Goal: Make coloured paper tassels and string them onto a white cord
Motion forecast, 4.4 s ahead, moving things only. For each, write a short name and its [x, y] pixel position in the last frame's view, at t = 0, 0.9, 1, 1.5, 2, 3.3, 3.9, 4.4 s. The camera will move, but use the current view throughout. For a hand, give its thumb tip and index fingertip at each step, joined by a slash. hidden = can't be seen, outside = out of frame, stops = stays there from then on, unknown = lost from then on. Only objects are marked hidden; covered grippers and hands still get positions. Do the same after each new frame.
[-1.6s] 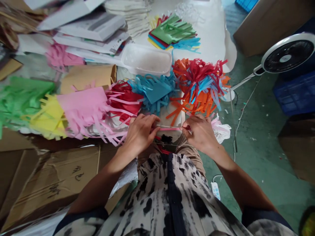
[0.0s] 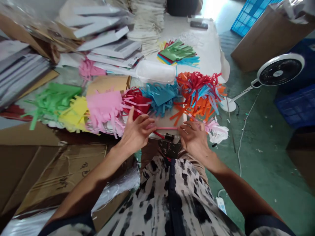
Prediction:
pink tissue paper tassel: [167, 128] [167, 130] [167, 130] [182, 121] [160, 107] [143, 125] [147, 129] [157, 134]
right hand: [180, 133]/[177, 130] [186, 116]/[186, 119] [189, 111]/[189, 116] [194, 92]/[185, 95] [192, 111]/[185, 109] [159, 74]/[159, 75] [154, 103]/[154, 104] [166, 114]/[165, 116]

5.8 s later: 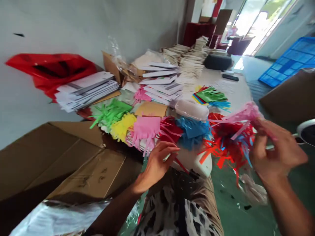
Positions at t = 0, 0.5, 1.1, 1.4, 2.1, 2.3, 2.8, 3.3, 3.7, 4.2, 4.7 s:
pink tissue paper tassel: [244, 117] [217, 124] stops
pink tissue paper tassel: [147, 128] [148, 128] [136, 105] [137, 101] [207, 221] [206, 201] [193, 162] [199, 160] [199, 165] [192, 164] [193, 164]
left hand: [176, 154]/[180, 150] [139, 124]/[136, 126] [129, 89]/[124, 91] [123, 84]/[119, 88] unknown
right hand: [256, 132]/[255, 118] [195, 136]/[189, 132] [176, 115]/[176, 107] [185, 115]/[184, 99] [237, 217]/[228, 216] [238, 201]/[237, 207] [208, 162]/[216, 173] [204, 185]/[204, 166] [207, 185]/[201, 178] [205, 165]/[208, 173] [206, 166]/[208, 171]

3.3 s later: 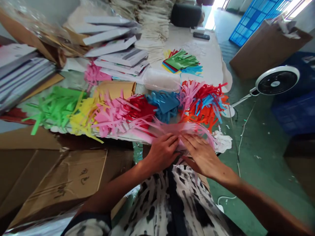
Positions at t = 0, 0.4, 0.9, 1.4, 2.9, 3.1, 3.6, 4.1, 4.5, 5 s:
pink tissue paper tassel: [178, 132] [178, 136] [172, 137] [173, 136] [176, 134] [170, 134] [176, 133] stops
left hand: [179, 153]/[182, 141] [173, 152]/[179, 147] [164, 138]/[162, 141] [162, 136]/[159, 140] [166, 136]/[175, 135] [157, 134]/[162, 133] [180, 152]/[182, 141] [178, 146]/[177, 137] [165, 140]/[169, 134] [174, 141]/[176, 139]
right hand: [184, 152]/[181, 136] [186, 151]/[181, 147] [183, 135]/[187, 141] [184, 136]/[187, 139] [185, 146]/[179, 138] [180, 148]/[177, 137] [180, 149]/[178, 139] [187, 147]/[184, 138] [189, 143]/[184, 139] [186, 140]/[183, 137]

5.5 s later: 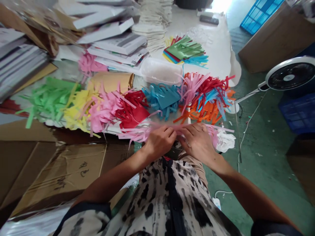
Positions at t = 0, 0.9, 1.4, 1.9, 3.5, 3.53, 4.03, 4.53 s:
pink tissue paper tassel: [177, 130] [173, 130] [173, 131] [169, 131] [174, 129] stops
left hand: [173, 135]/[175, 135] [162, 129]/[160, 132] [162, 129]/[162, 129] unknown
right hand: [181, 136]/[180, 132] [184, 129]/[187, 132] [185, 128]/[189, 130] [188, 136]/[181, 133] [185, 128]/[187, 131] [185, 127]/[187, 131] [183, 128]/[180, 128] [192, 135]/[186, 132]

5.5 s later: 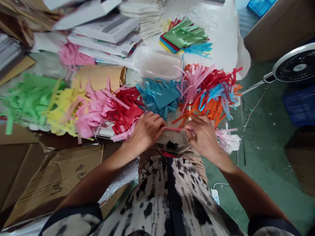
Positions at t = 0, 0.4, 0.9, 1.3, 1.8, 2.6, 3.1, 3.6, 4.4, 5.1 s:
pink tissue paper tassel: [174, 129] [174, 129] [175, 137] [170, 147] [168, 176] [172, 154] [156, 159] [150, 138] [135, 147] [142, 150]
left hand: [167, 127]/[163, 128] [161, 125]/[163, 123] [169, 146]/[175, 140] [164, 157]/[170, 152] [181, 169]/[174, 164] [173, 132]/[161, 126] [172, 144]/[165, 143] [158, 118]/[154, 121] [140, 127]/[139, 126] [158, 143]/[159, 143]
right hand: [187, 129]/[186, 131] [190, 128]/[188, 130] [181, 141]/[176, 139] [175, 153]/[172, 150] [186, 155]/[174, 159] [170, 140]/[167, 139] [171, 136]/[169, 133] [164, 70]/[162, 72] [162, 65]/[160, 67] [164, 141]/[157, 135]

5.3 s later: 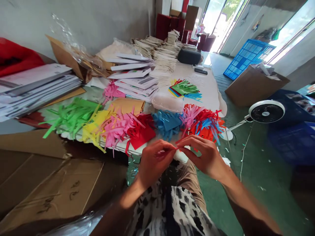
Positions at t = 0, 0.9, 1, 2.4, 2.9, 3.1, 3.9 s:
pink tissue paper tassel: [164, 153] [168, 156] [168, 155] [172, 159] [184, 126] [189, 114] [189, 114]
yellow fringed tissue paper sheet: [95, 127] [95, 127] [95, 127] [95, 127] [95, 127] [102, 123] [86, 118]
left hand: [176, 150]/[176, 152] [179, 156]/[175, 154] [179, 157]/[174, 154] [178, 157]/[177, 162] [97, 132]/[101, 132] [93, 134]/[88, 124] [71, 110]/[70, 107]
right hand: [179, 150]/[176, 149] [179, 154]/[178, 155] [178, 155]/[178, 156] [181, 153]/[179, 149] unknown

